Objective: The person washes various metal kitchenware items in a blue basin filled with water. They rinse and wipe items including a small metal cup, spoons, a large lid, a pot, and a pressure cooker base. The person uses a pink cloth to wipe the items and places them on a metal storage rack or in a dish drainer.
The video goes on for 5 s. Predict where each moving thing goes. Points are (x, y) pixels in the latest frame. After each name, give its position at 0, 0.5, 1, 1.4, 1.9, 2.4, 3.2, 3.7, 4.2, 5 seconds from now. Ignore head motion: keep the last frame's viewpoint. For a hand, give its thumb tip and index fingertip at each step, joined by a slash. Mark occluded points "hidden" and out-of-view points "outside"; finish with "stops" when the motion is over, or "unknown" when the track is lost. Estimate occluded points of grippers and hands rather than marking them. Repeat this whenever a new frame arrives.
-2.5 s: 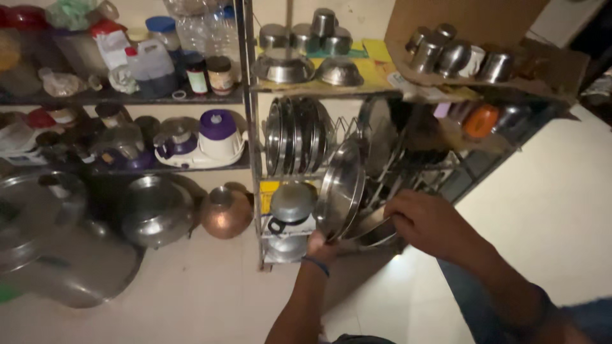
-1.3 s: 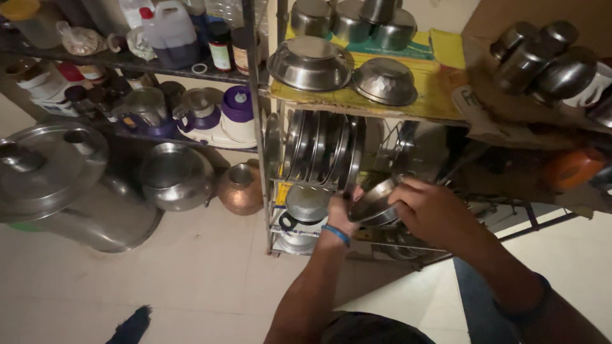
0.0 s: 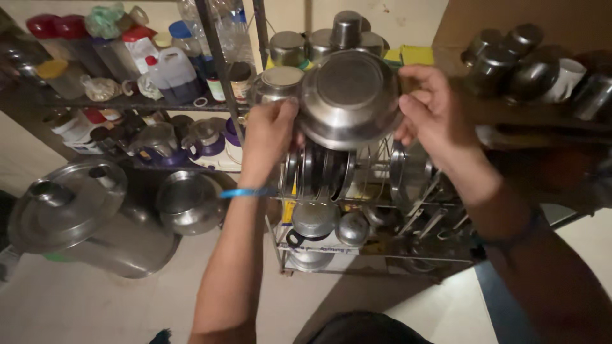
shallow steel bowl: (349, 98) (366, 108) (352, 110) stops
left hand: (291, 103)/(297, 126) (310, 96)/(306, 102) (304, 108)/(294, 114) (194, 190)/(189, 192) outside unknown
right hand: (402, 102)/(401, 77) (394, 113)/(395, 93) (384, 123)/(389, 103) (333, 158)/(332, 137) outside unknown

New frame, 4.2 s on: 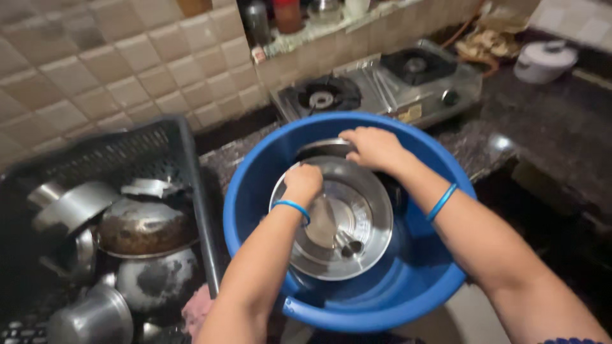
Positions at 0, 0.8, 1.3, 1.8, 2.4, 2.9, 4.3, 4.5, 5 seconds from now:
small embossed steel plate: (331, 216) (338, 194) (372, 176) (350, 181) (391, 161) outside hidden hidden hidden
large deep steel plate: (337, 153) (336, 139) (336, 109) (428, 67) (557, 210) outside hidden hidden hidden
left hand: (314, 179)/(314, 179) (330, 172)/(326, 157) (341, 153)/(343, 148) (303, 148)/(292, 145) (360, 163)/(370, 161) (580, 333)/(579, 311) unknown
right hand: (349, 160)/(342, 138) (362, 131)/(349, 121) (390, 101)/(379, 83) (512, 90)/(514, 72) outside outside unknown

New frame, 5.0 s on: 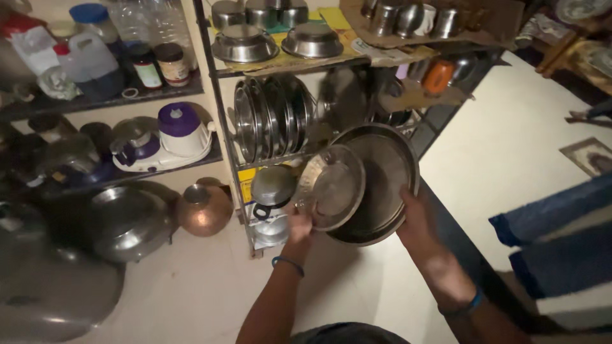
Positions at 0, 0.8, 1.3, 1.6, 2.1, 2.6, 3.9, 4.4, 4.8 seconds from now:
small embossed steel plate: (330, 188) (341, 141) (329, 117) (326, 112) (327, 103) (327, 103) hidden hidden hidden
large deep steel plate: (369, 183) (354, 117) (342, 103) (346, 98) (346, 98) (346, 98) hidden hidden hidden
left hand: (312, 201)/(310, 198) (338, 185)/(337, 177) (330, 172)/(325, 168) (315, 156)/(320, 156) (315, 151)/(326, 149) (282, 163)/(290, 164) unknown
right hand: (404, 189)/(390, 182) (365, 130)/(366, 122) (331, 130)/(339, 98) (323, 133)/(325, 104) (331, 155)/(330, 134) (305, 184)/(296, 167) unknown

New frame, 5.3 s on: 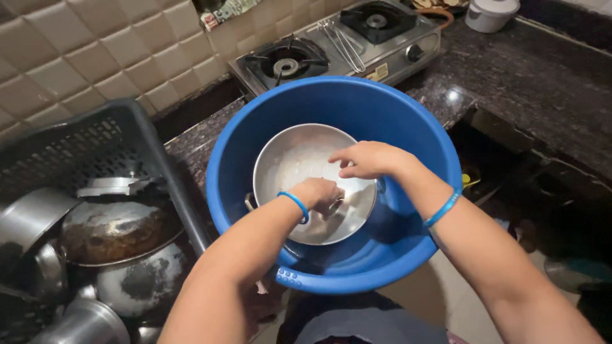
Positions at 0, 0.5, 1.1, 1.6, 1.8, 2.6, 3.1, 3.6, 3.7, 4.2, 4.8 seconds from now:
large round aluminium bowl: (314, 183) (314, 183) (320, 172) (312, 104) (314, 91) (375, 112) (468, 145) outside hidden hidden hidden
small steel cup: (335, 199) (344, 160) (369, 184) (386, 183) (389, 179) (398, 166) (489, 242) outside outside hidden hidden
left hand: (325, 217)/(333, 206) (326, 132)/(323, 133) (263, 138)/(262, 134) (243, 109)/(239, 99) (242, 109)/(232, 102) (303, 104)/(310, 90) (369, 110)/(366, 98) outside outside unknown
right hand: (344, 178)/(332, 163) (347, 151)/(338, 131) (341, 156)/(340, 149) (354, 153)/(356, 130) (348, 179)/(347, 149) (403, 114)/(388, 135) (537, 188)/(512, 211) outside outside unknown

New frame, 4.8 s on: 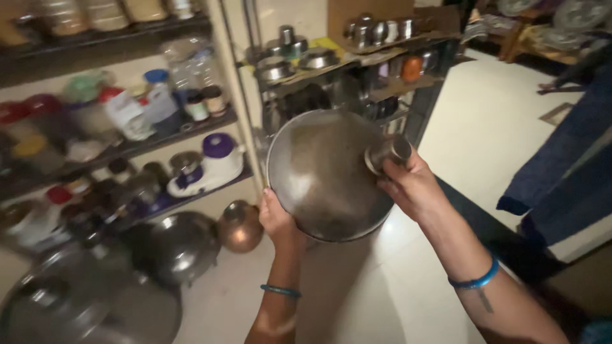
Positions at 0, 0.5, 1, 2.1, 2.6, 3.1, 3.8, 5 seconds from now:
large round aluminium bowl: (331, 175) (361, 121) (352, 94) (324, 116) (300, 188) (303, 189) (288, 193) (275, 198)
small steel cup: (388, 155) (393, 92) (365, 34) (331, 29) (331, 29) hidden hidden hidden
left hand: (264, 191)/(279, 180) (310, 132)/(321, 127) (306, 105)/(313, 103) (292, 135)/(293, 132) (282, 206)/(283, 203) (301, 204)/(295, 212) (288, 199)/(285, 203) (295, 199)/(286, 203)
right hand: (386, 163)/(385, 145) (397, 90)/(388, 94) (369, 33)/(361, 37) (335, 51)/(323, 41) (326, 170)/(321, 172) (317, 176)/(310, 181) (299, 181)/(295, 182) (308, 197)/(297, 181)

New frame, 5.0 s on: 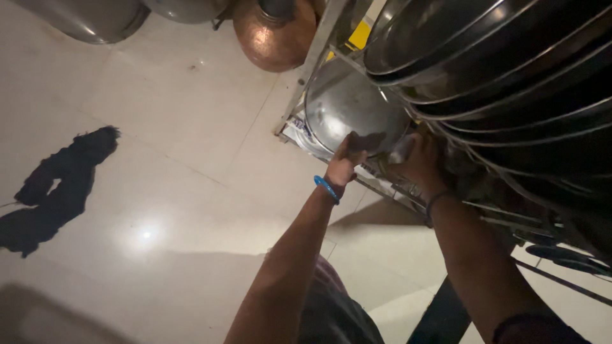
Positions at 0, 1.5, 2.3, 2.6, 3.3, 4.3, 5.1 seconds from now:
left hand: (364, 154)/(354, 134) outside unknown
right hand: (388, 167)/(415, 132) outside unknown

